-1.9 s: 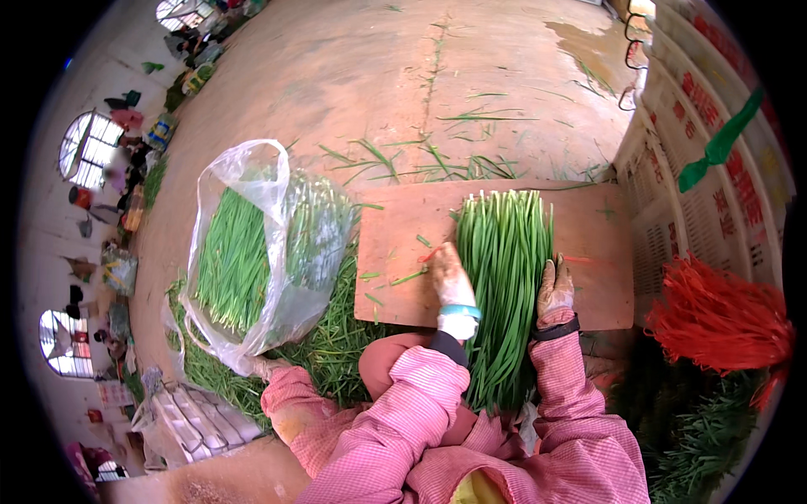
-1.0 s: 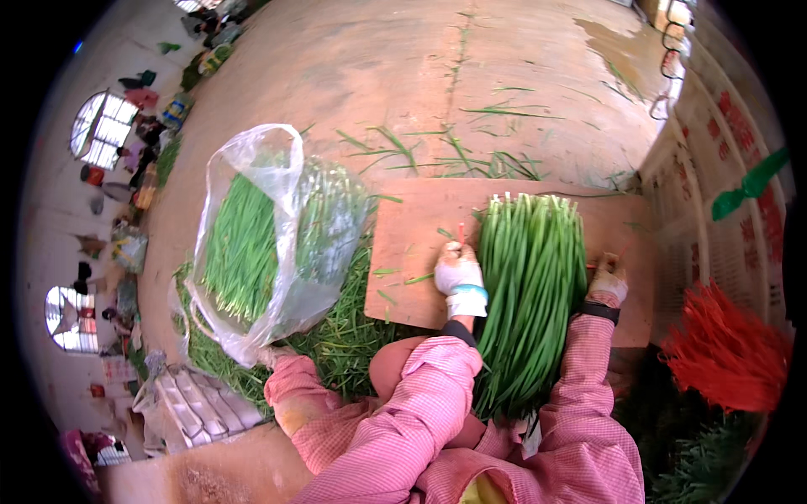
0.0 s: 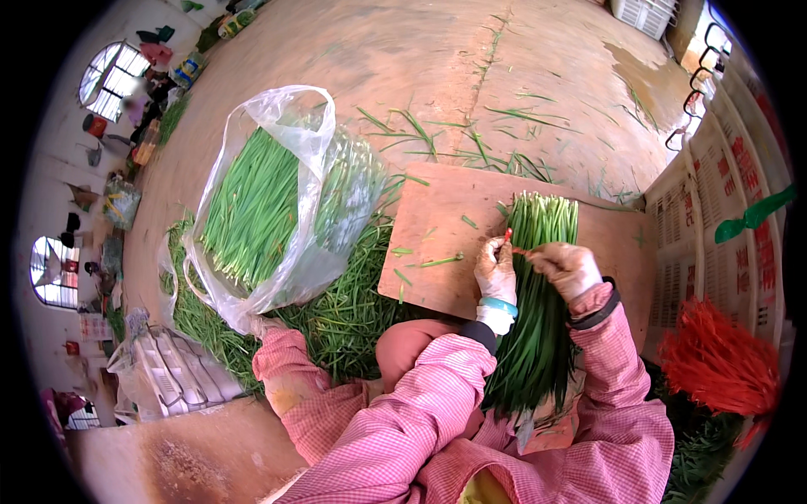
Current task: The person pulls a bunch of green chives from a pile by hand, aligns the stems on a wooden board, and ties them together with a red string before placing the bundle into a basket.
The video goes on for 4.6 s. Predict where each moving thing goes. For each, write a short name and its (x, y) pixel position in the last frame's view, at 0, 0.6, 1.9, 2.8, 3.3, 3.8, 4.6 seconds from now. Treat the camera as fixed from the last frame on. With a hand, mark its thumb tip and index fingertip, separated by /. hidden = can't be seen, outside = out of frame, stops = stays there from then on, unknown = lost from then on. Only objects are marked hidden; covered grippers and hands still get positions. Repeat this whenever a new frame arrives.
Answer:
large bundle of green chives: (537, 296) (535, 301) (532, 305) (572, 315) (628, 290) (516, 250) (530, 268)
red string: (520, 251) (507, 244) (533, 249) (556, 277) (521, 271) (481, 264) hidden
left hand: (506, 244)/(503, 240) (504, 245)/(505, 239) (525, 251)/(524, 250) (567, 283)/(561, 269) (571, 273)/(608, 266) (508, 353)/(513, 333) (482, 301)/(477, 244)
right hand: (537, 261)/(535, 255) (514, 250)/(517, 249) (520, 263)/(523, 246) (583, 269)/(578, 268) (555, 256)/(559, 239) (486, 264)/(486, 257) (492, 299)/(493, 302)

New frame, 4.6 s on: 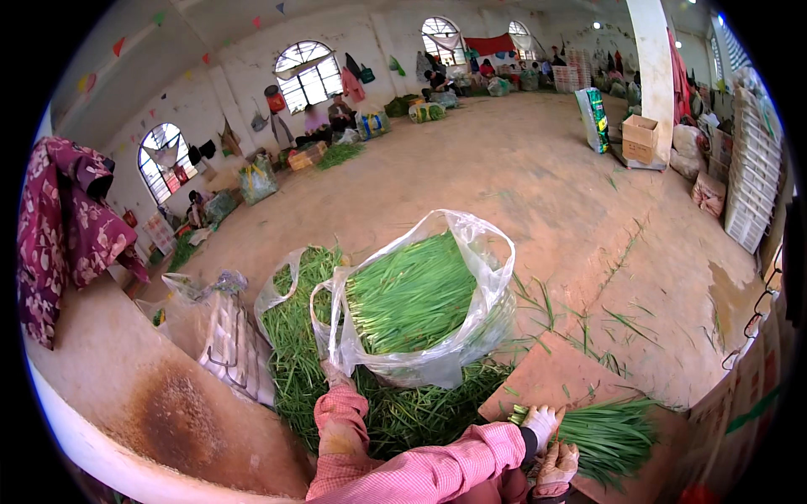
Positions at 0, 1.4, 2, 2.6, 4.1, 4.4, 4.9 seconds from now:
large bundle of green chives: (590, 436) (593, 424) (591, 422) (593, 423) (454, 427) (438, 433) (416, 436)
red string: hidden (547, 425) (544, 426) (545, 427) (427, 499) outside outside
left hand: (544, 449)/(562, 408) (541, 446)/(545, 412) (538, 447)/(545, 410) (539, 445)/(546, 410) (440, 454)/(445, 433) (433, 466)/(436, 445) (414, 469)/(418, 447)
right hand: (562, 443)/(560, 447) (605, 447)/(607, 446) (592, 442)/(593, 445) (527, 482)/(514, 491) (541, 431)/(541, 421) (512, 377)/(485, 363) (470, 373)/(459, 364)

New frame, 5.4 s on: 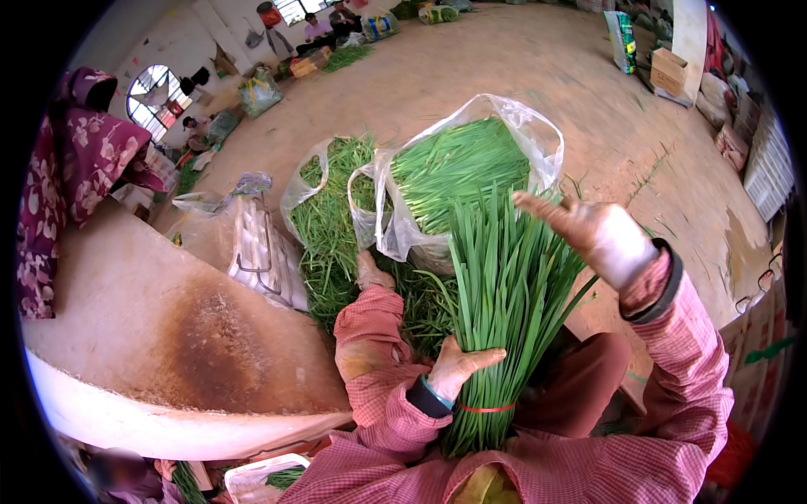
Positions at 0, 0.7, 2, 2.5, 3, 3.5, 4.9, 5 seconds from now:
large bundle of green chives: (499, 321) (496, 326) (490, 331) (493, 330) (490, 332) (488, 332) (458, 342) (463, 339)
red string: (487, 409) (482, 408) (483, 411) (487, 412) (485, 412) (484, 413) (471, 407) (472, 408)
left hand: (499, 356)/(497, 334) (482, 355)/(487, 339) (487, 359)/(484, 342) (490, 359)/(486, 341) (492, 361)/(487, 340) (490, 362)/(485, 339) (441, 344)/(444, 331) (446, 345)/(448, 334)
right hand: (574, 227)/(546, 208) (578, 205)/(572, 164) (541, 244)/(532, 215) (537, 234)/(532, 225) (533, 225)/(526, 192) (537, 207)/(514, 172) (475, 352)/(478, 327) (485, 353)/(486, 328)

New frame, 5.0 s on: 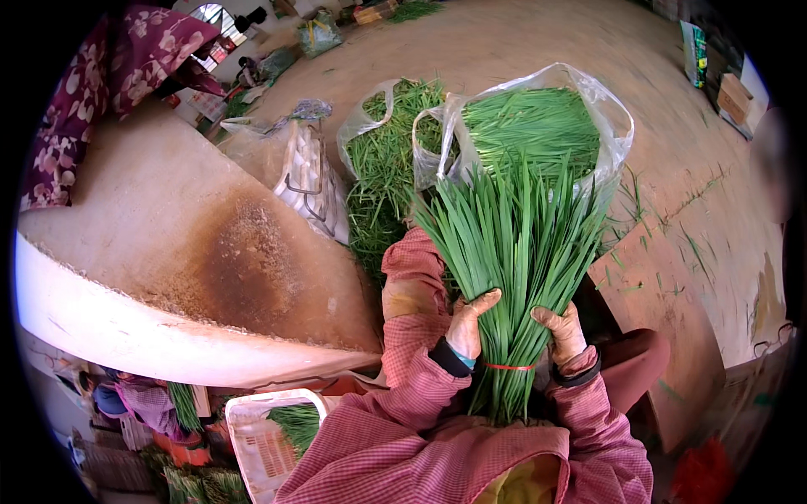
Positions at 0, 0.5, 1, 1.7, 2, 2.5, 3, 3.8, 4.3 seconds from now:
large bundle of green chives: (514, 292) (533, 293) (644, 200) (717, 295) (700, 246) (339, 350) (193, 430) (325, 441) (332, 429)
red string: (509, 368) (522, 374) (618, 296) (673, 247) (644, 183) (327, 292) (220, 460) hidden hidden
left hand: (496, 295)/(499, 285) (531, 304)/(529, 292) (634, 224)/(625, 207) (676, 270)/(685, 269) (557, 254)/(589, 263) (367, 342)/(331, 285) (238, 454)/(200, 431) (344, 446)/(328, 425) (337, 404)/(351, 400)
right hand: (537, 311)/(539, 286) (580, 244)/(575, 221) (631, 262)/(650, 221) (680, 298)/(689, 283) (613, 284)/(611, 258) (554, 255)/(551, 227) (560, 281)/(553, 273) (581, 293)/(574, 285) (551, 318)/(550, 308)

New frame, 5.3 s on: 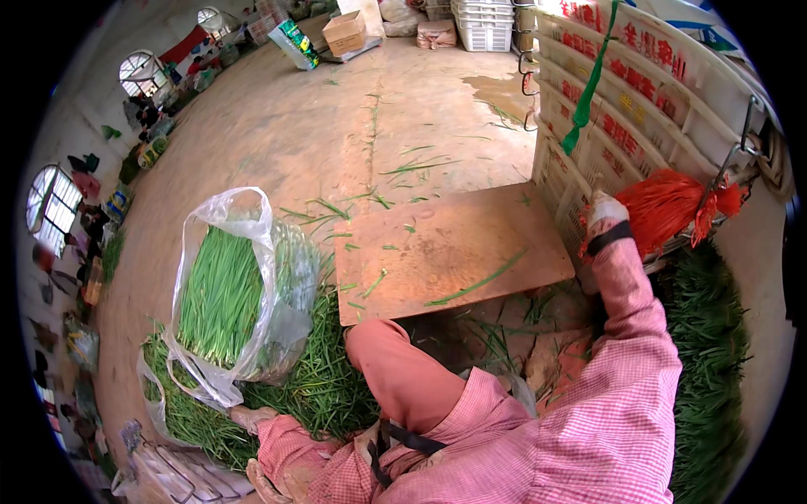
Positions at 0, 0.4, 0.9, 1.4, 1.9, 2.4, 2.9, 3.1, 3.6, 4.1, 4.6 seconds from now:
red string: (590, 208) (562, 181) (452, 216) (429, 236) stops
handful of green chives: hidden hidden hidden hidden hidden (230, 304) (229, 309) (230, 312) (213, 296) (138, 314) outside
left hand: (261, 442)/(281, 428) (266, 435)/(282, 420) (311, 450)/(291, 433) (322, 432)/(305, 421) (236, 390)/(209, 405) (229, 391)/(225, 387) (242, 393)/(233, 391) (240, 394)/(233, 392) (239, 393)/(225, 394) (208, 366)/(150, 397) outside
right hand: (593, 211)/(594, 185) (519, 183)/(524, 187) (444, 273)/(444, 248) (337, 323)/(330, 316) (237, 313)/(214, 300) (234, 346)/(203, 339) (247, 333)/(231, 335) (241, 333)/(217, 347) (219, 305)/(203, 297) (132, 318)/(124, 304) outside

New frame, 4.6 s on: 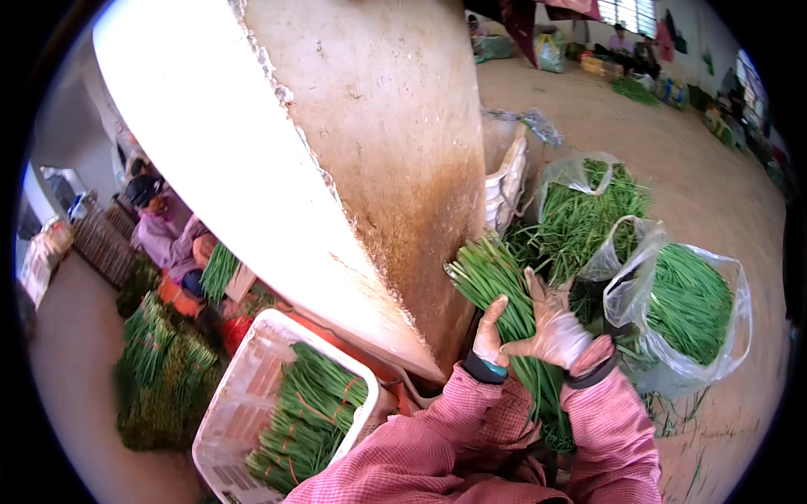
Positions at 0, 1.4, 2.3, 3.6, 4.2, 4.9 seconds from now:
handful of green chives: (514, 315) (554, 402) (525, 409) (519, 406) (560, 399) (582, 372)
left hand: (500, 299)/(505, 281) (512, 435)/(535, 420) (482, 445)/(507, 434) (483, 444)/(503, 433) (526, 417)/(537, 400) (580, 356)/(609, 369)
right hand: (505, 351)/(532, 266) (631, 415)/(623, 418) (616, 415)/(608, 411) (620, 422)/(611, 421) (591, 420)/(586, 428) (608, 382)/(614, 369)

